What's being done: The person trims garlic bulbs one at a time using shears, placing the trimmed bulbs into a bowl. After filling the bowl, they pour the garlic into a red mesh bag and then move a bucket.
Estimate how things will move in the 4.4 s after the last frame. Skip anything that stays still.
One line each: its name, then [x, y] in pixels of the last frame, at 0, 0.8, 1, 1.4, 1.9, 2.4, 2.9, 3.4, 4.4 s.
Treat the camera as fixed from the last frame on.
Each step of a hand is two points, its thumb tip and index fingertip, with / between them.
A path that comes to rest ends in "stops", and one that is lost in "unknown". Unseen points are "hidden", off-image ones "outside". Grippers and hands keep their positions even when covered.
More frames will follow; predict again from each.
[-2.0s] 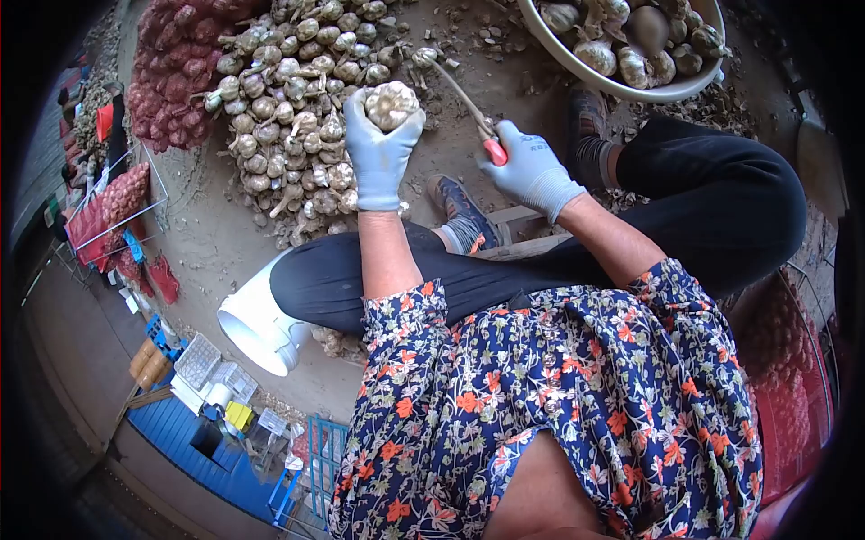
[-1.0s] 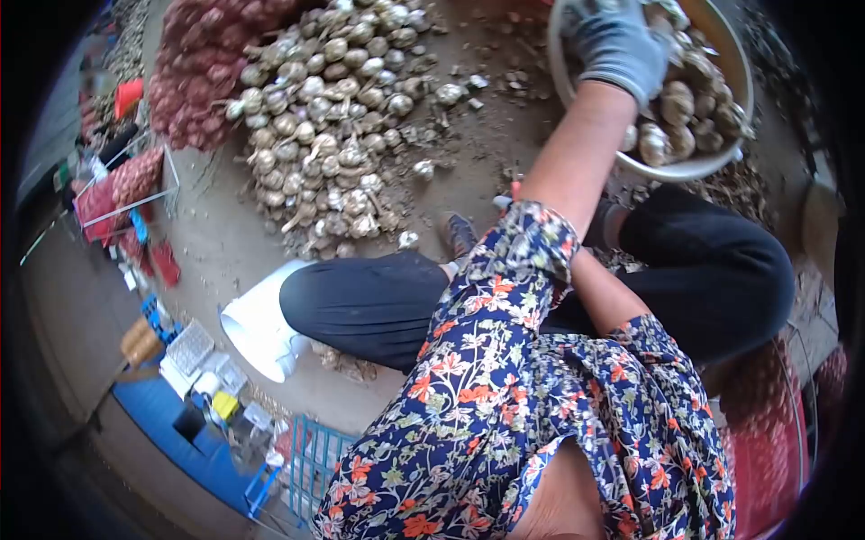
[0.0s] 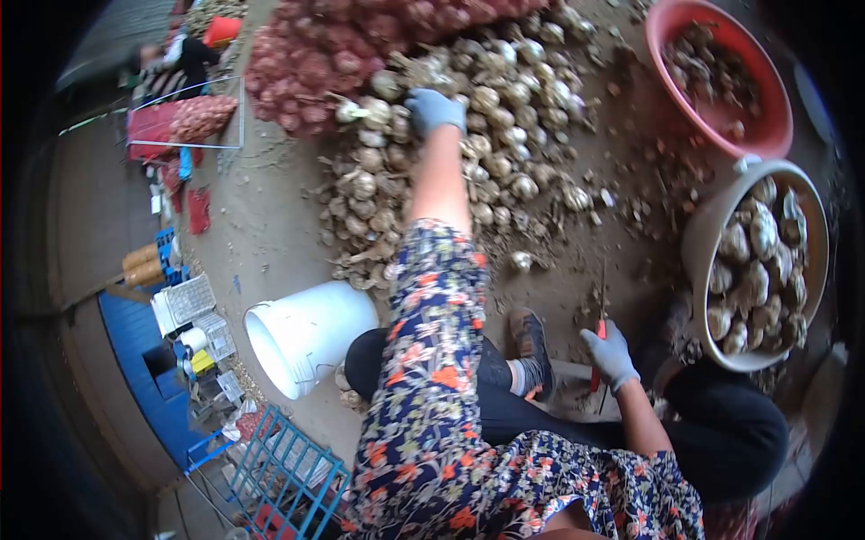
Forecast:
red-handled shears: [601, 319] [587, 317] [582, 328] [580, 327] [591, 361] [585, 345] [624, 331] [598, 354] [599, 322]
garlic bulb: [427, 78] [523, 259] [528, 285] [540, 299] [527, 303] [547, 292] [624, 253] [802, 252] [802, 252]
left hand: [458, 103]/[417, 94] [545, 291]/[514, 231] [546, 322]/[524, 263] [555, 329]/[545, 277] [513, 353]/[529, 258] [530, 295]/[561, 270] [647, 272]/[634, 220] [758, 221]/[768, 205] [425, 202]/[451, 175]
right hand: [582, 333]/[598, 330] [583, 345]/[606, 319] [577, 353]/[603, 328] [576, 353]/[596, 338] [571, 390]/[569, 382] [568, 373]/[582, 353] [603, 349]/[600, 363] [583, 338]/[583, 335] [581, 346]/[595, 337]

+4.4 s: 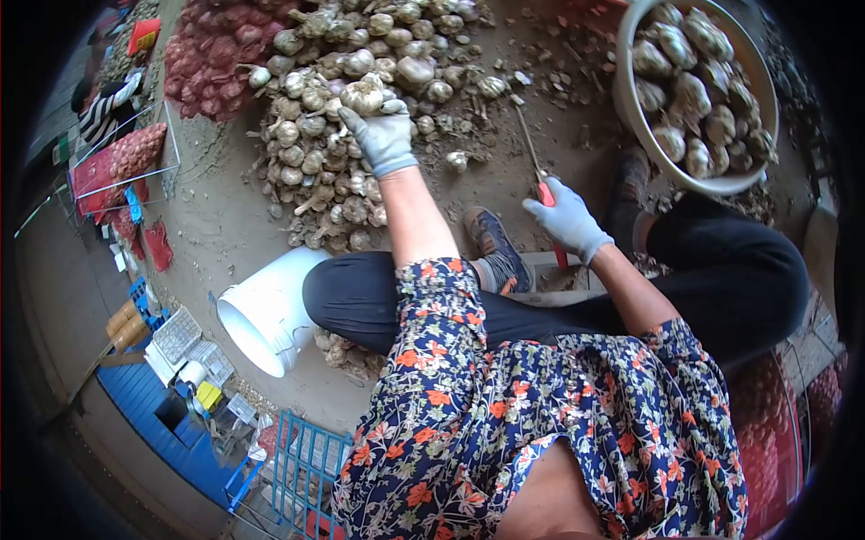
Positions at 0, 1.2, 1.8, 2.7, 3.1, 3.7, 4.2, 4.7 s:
red-handled shears: [541, 178] [547, 177] [536, 190] [559, 251] [563, 198] [522, 161] [525, 185] [522, 192]
garlic bulb: [362, 97] [483, 138] [486, 136] hidden hidden hidden hidden hidden
garlic bulb: hidden hidden hidden hidden hidden [426, 119] [439, 152] [438, 155]
left hand: [334, 111]/[354, 86] [506, 162]/[483, 116] [486, 144]/[488, 111] [647, 98]/[642, 79] [369, 52]/[350, 68] [472, 144]/[437, 97] [476, 183]/[465, 138] [472, 189]/[461, 154]
right hand: [528, 204]/[543, 197] [550, 206]/[563, 194] [526, 220]/[535, 197] [544, 207]/[539, 209] [544, 217]/[555, 219] [530, 191]/[543, 162] [532, 215]/[542, 182] [528, 219]/[536, 194]

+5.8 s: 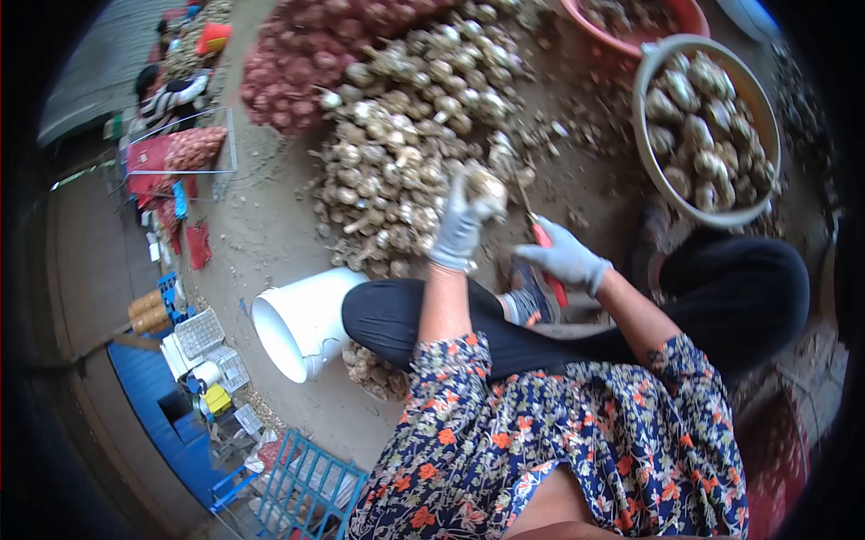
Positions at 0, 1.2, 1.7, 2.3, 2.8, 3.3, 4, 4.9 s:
red-handled shears: [532, 220] [568, 234] [579, 233] [554, 197] [560, 190] [540, 199] [521, 211] [544, 231]
garlic bulb: [484, 193] [696, 73] [719, 93] hidden hidden hidden hidden hidden
large purplish garlic bulb: [489, 107] [489, 107] [485, 112] [511, 155] [513, 212] [442, 193] [452, 193] [475, 211]
left hand: [493, 200]/[481, 167] [748, 129]/[730, 83] [498, 114]/[470, 106] [531, 178]/[505, 142] [529, 238]/[512, 191] [443, 201]/[446, 179] [475, 216]/[445, 171] [462, 220]/[480, 196]
right hand: [518, 251]/[528, 226] [552, 258]/[546, 249] [564, 248]/[577, 252] [536, 220]/[546, 231] [540, 210]/[536, 214] [525, 231]/[527, 228] [532, 234]/[537, 199] [552, 253]/[557, 237]

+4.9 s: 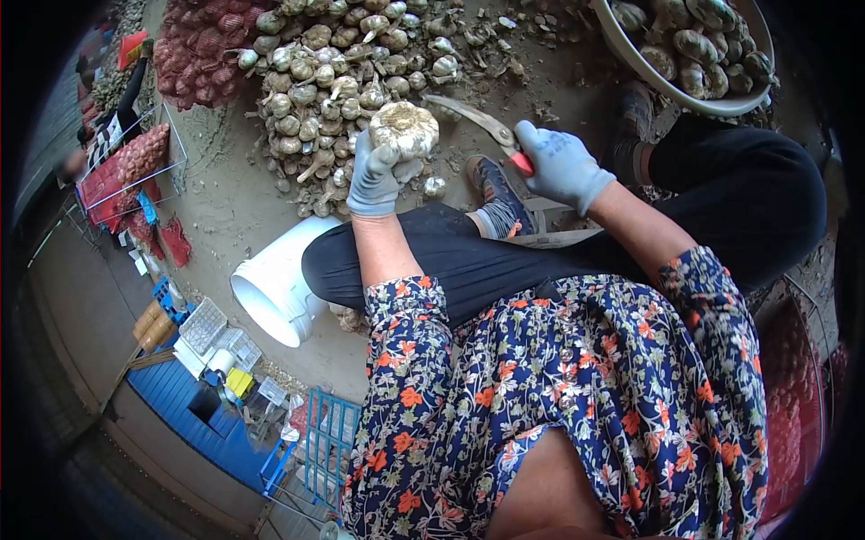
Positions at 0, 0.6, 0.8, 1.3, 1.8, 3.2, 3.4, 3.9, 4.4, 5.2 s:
red-handled shears: [506, 138] [502, 136] [505, 137] [525, 140] [556, 110] [518, 96] [513, 96] [506, 117] [528, 108] [560, 137]
large purplish garlic bulb: [403, 131] [424, 129] [433, 129] [439, 99] [488, 16] [653, 2] stops
garlic bulb: hidden hidden hidden hidden hidden [412, 45] [422, 51] [441, 65] [419, 75] outside
left hand: [387, 146]/[414, 112] [431, 160]/[434, 112] [434, 150]/[444, 109] [452, 117]/[427, 74] [437, 14]/[502, 0] [436, 60]/[408, 26] [449, 71]/[416, 33] [464, 84]/[417, 49] [446, 81]/[416, 60] outside
right hand: [520, 162]/[523, 143] [519, 165]/[522, 137] [520, 162]/[523, 134] [521, 172]/[539, 151] [532, 133]/[540, 140] [523, 128]/[535, 107] [522, 129]/[534, 99] [512, 156]/[528, 128] [531, 137]/[547, 127] [533, 139]/[533, 148]

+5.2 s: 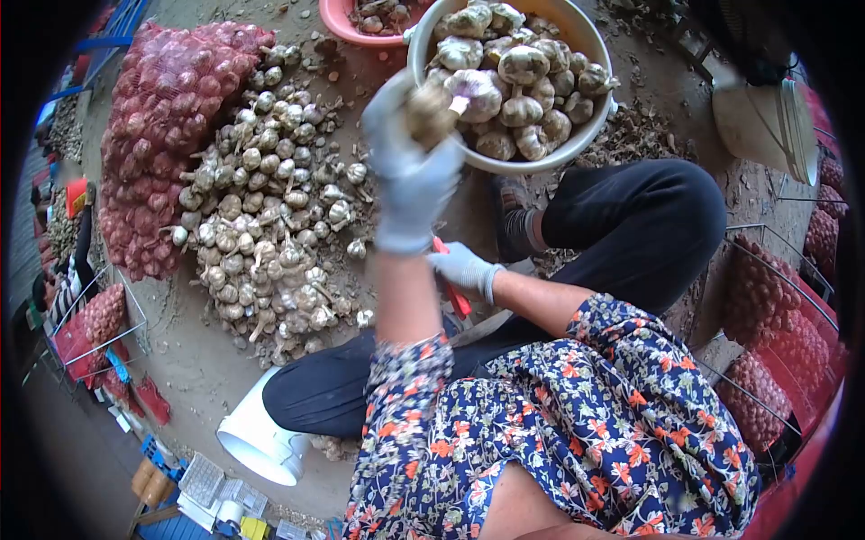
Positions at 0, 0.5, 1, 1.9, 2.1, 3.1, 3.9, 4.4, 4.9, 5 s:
red-handled shears: [441, 250] [469, 302] [428, 242] [398, 234] [396, 208] [409, 264] [429, 249] [429, 243] stops
garlic bulb: hidden hidden [210, 231] [326, 243] [357, 243] [331, 266] [366, 234] [440, 68] hidden hidden
left hand: [440, 127]/[407, 76] [400, 94]/[390, 84] [222, 232]/[197, 229] [332, 250]/[321, 230] [360, 260]/[345, 231] [359, 275]/[323, 250] [389, 240]/[359, 205] [422, 83]/[415, 71] [320, 186]/[301, 190] [320, 195]/[312, 190]
right hand: [419, 261]/[422, 268] [437, 260]/[434, 266] [419, 266]/[425, 266] [398, 262]/[412, 245] [380, 246]/[391, 250] [426, 286]/[429, 255] [436, 276]/[448, 264] [435, 265]/[447, 255] [431, 261]/[447, 251] [430, 258]/[441, 242]

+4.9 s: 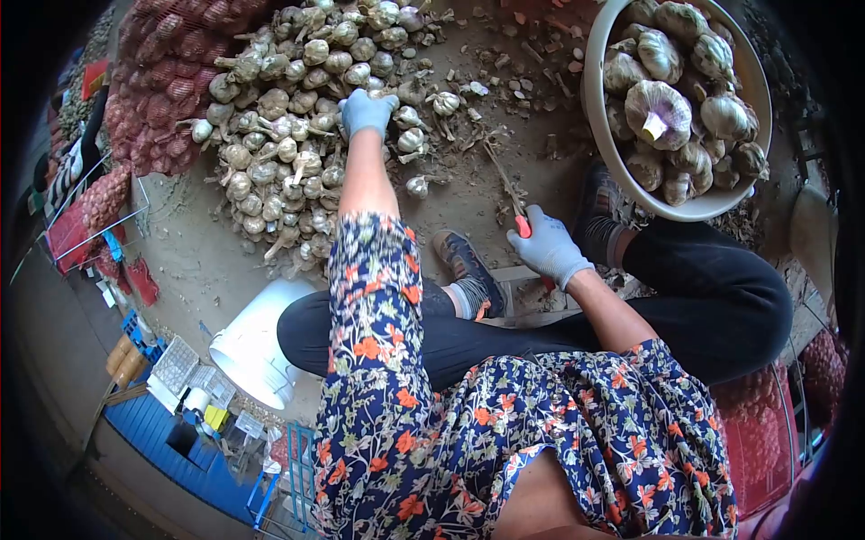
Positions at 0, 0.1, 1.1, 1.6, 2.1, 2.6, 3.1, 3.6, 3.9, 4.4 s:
garlic bulb: [374, 94] [394, 114] [441, 191] [439, 196] [456, 183] hidden hidden hidden hidden hidden
garlic bulb: hidden hidden hidden hidden hidden hidden [404, 96] [433, 136] [445, 165] [446, 185]
left hand: [394, 101]/[367, 99] [399, 115]/[389, 106] [453, 209]/[441, 171] [460, 220]/[437, 177] [478, 203]/[453, 159] [767, 105]/[756, 56] [419, 105]/[393, 100] [449, 148]/[423, 121] [462, 179]/[431, 156] [439, 212]/[430, 156]
right hand: [513, 234]/[529, 226] [514, 230]/[528, 215] [514, 242]/[524, 223] [496, 237]/[509, 224] [501, 251]/[520, 239] [555, 233]/[530, 216] [515, 230]/[526, 230] [503, 223]/[521, 207] [506, 223]/[520, 217] [507, 256]/[524, 232]

